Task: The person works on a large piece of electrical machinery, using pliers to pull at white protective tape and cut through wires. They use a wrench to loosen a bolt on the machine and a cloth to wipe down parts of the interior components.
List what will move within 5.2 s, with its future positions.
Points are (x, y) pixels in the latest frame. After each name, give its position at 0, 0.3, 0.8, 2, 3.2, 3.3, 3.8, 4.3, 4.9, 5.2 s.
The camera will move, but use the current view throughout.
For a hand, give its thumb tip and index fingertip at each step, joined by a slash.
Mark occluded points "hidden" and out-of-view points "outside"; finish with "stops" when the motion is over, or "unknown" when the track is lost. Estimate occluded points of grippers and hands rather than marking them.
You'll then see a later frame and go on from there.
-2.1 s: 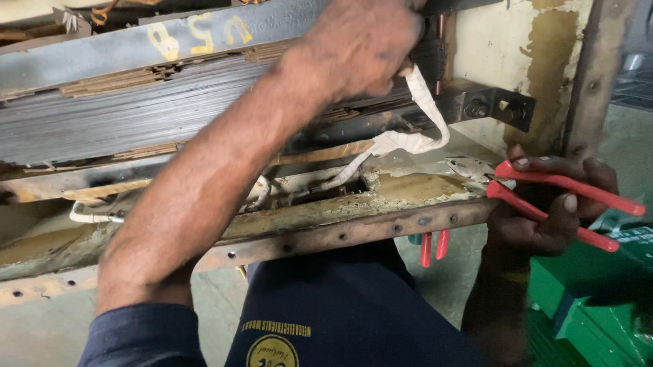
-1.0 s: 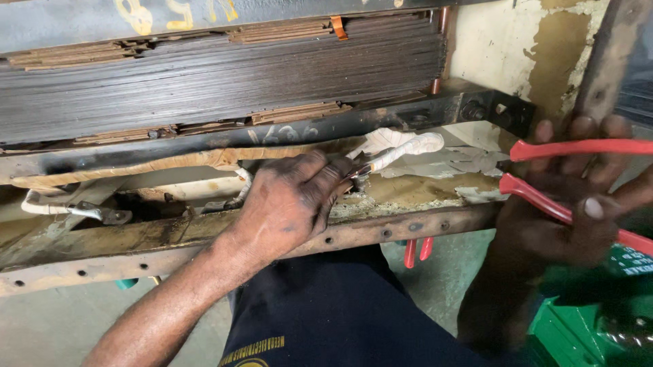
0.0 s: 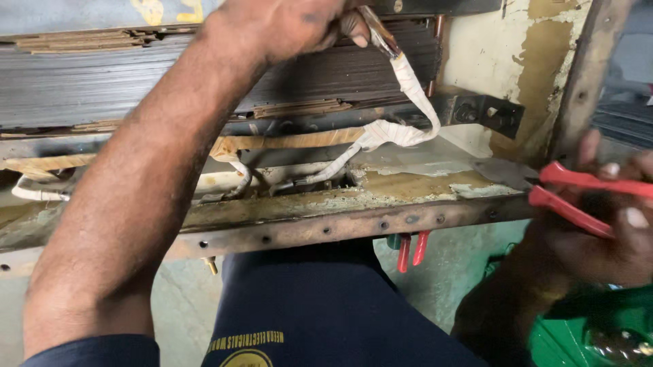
red-handled pliers: (561, 191) (631, 244) (565, 173) (562, 170) (569, 167) (569, 166) (568, 168) (585, 174) (609, 178) (597, 152)
white-taped wire lead: (410, 111) (416, 102) (411, 92) (390, 141) (389, 134) (389, 135) (388, 135) (384, 131) (429, 71) (428, 84)
right hand: (600, 184)/(639, 179) outside (523, 167)/(570, 157) (536, 175)/(574, 167) (552, 170)/(599, 141) (549, 172)/(596, 143) (552, 169)/(598, 135) (563, 175)/(608, 144) (583, 151)/(627, 142) (546, 144)/(644, 123)

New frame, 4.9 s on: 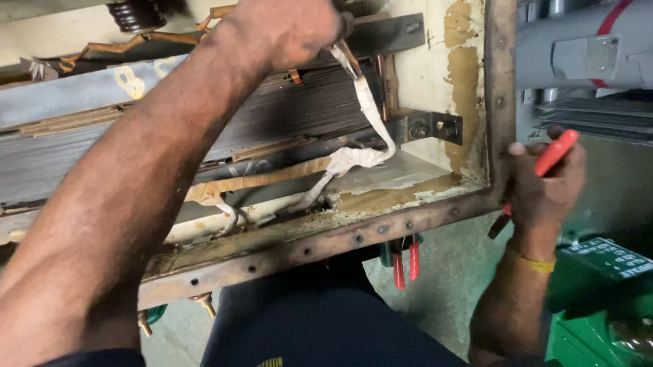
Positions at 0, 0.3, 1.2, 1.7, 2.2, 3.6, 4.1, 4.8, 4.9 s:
red-handled pliers: (541, 169) (523, 148) (511, 192) stops
white-taped wire lead: (369, 105) (366, 115) (372, 125) (425, 129) (430, 124) (395, 205) (371, 226) (366, 184) (366, 174)
left hand: (314, 34)/(331, 22) (302, 83)/(280, 74) (382, 160)/(372, 132) (377, 171)/(377, 138) (378, 155)/(390, 134) (364, 165)/(371, 158) (329, 168)/(352, 105) (387, 325)/(388, 279) (351, 285)/(353, 263)
right hand: (516, 150)/(551, 137) (486, 149)/(557, 119) (327, 71)/(319, 60) (466, 79)/(476, 66) (447, 135)/(461, 117) (478, 327)/(445, 316) (391, 334)/(390, 260) (341, 253)/(350, 235) (332, 243)/(325, 214)

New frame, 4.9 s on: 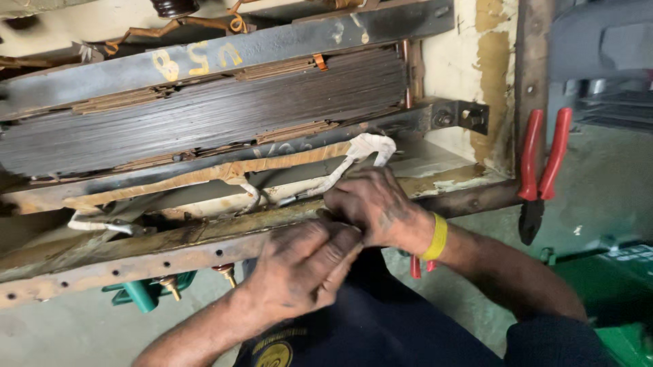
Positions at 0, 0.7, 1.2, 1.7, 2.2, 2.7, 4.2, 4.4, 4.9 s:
red-handled pliers: (539, 178) (527, 152) (551, 149) (492, 203) (570, 152) (509, 128) (497, 188) (508, 168) outside
white-taped wire lead: (382, 159) (335, 178) (372, 195) (360, 194) (432, 197) (429, 201) (442, 205) (445, 204) (448, 199)
left hand: (361, 261)/(364, 239) (283, 220)/(279, 214) (342, 286)/(342, 233) (348, 281)/(344, 243) (491, 292)/(459, 256) (373, 167)/(412, 143) (408, 187)/(420, 176) (407, 188)/(423, 176) (410, 183)/(425, 169)
right hand: (346, 224)/(341, 196) (481, 160)/(514, 121) (529, 158)/(583, 129) (520, 202)/(563, 170) (554, 134)/(578, 109) (493, 130)/(545, 89) (505, 225)/(547, 175) (491, 190)/(534, 138) outside

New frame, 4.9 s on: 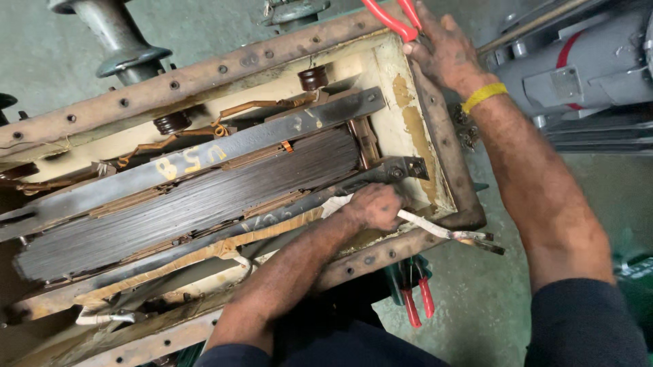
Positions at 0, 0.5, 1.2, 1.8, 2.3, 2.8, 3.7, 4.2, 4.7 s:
white-taped wire lead: (431, 226) (430, 226) (436, 206) (409, 200) (388, 234) (382, 230) (360, 223) (344, 230) (338, 231)
left hand: (395, 219)/(405, 205) (392, 215)/(400, 203) (410, 209)/(408, 198) (408, 214)/(409, 196) (402, 231)/(403, 219) (354, 244)/(366, 210) (318, 250)/(326, 229) (308, 238)/(318, 231) (307, 256)/(303, 248)
right hand: (407, 52)/(423, 4) (494, 239)/(506, 212) (530, 198)/(532, 175) (417, 213)/(414, 210) (352, 269)/(367, 273) (394, 286)/(412, 229) (368, 233)/(368, 219) (360, 224)/(344, 216) (344, 219)/(341, 214)

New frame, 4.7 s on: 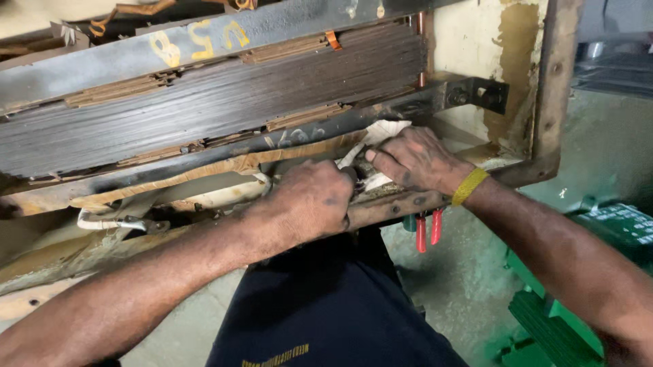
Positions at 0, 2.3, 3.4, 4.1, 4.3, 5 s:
red-handled pliers: hidden outside (437, 135) (417, 129) (422, 123) (467, 235)
white-taped wire lead: (377, 180) (436, 160) (444, 182) (441, 172) (442, 174) (446, 186)
left hand: (341, 209)/(335, 197) (397, 254)/(380, 240) (364, 205)/(373, 185) (379, 212)/(377, 187) (371, 201)/(374, 187) (358, 191)/(366, 177)
right hand: (383, 164)/(379, 155) outside (438, 150)/(417, 65) (404, 114)/(382, 69) (404, 93)/(398, 59) (449, 244)/(494, 227)

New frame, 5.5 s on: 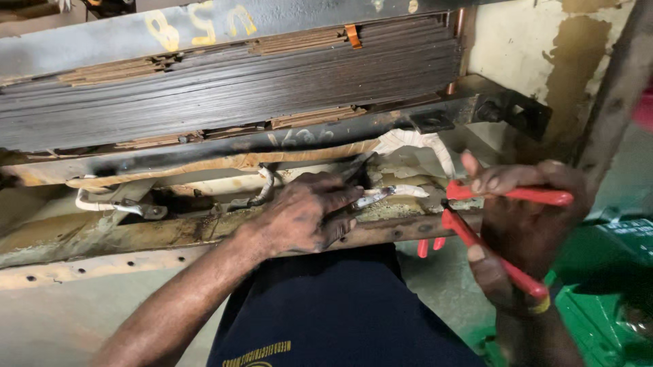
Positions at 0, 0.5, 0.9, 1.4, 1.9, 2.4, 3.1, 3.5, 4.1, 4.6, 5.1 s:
red-handled pliers: (474, 212) (467, 225) (504, 239) (407, 248) (476, 215) (402, 240) (434, 219) (448, 202) (473, 205) (437, 195) (349, 138)
white-taped wire lead: (423, 190) (440, 179) (433, 197) (435, 203) (428, 200) (430, 196) (430, 196) (430, 196) (430, 196) (430, 196) hidden
left hand: (348, 224)/(358, 192) (351, 221)/(357, 201) (354, 241)/(356, 213) (351, 253)/(353, 234) (348, 248)/(335, 224) (339, 259)/(308, 223) (335, 251)/(304, 210) (300, 235)/(279, 213) (291, 222)/(279, 204) (312, 200)/(318, 180) (361, 168)/(375, 144)
right hand: (472, 243)/(550, 176) (447, 278)/(524, 206) (440, 285)/(499, 231) (439, 289)/(479, 251) (414, 282)/(434, 261) (409, 288)/(437, 277) (420, 284)/(443, 265) (435, 289)/(454, 267) (460, 272)/(490, 204) (451, 241)/(476, 137) (373, 106)/(363, 65)

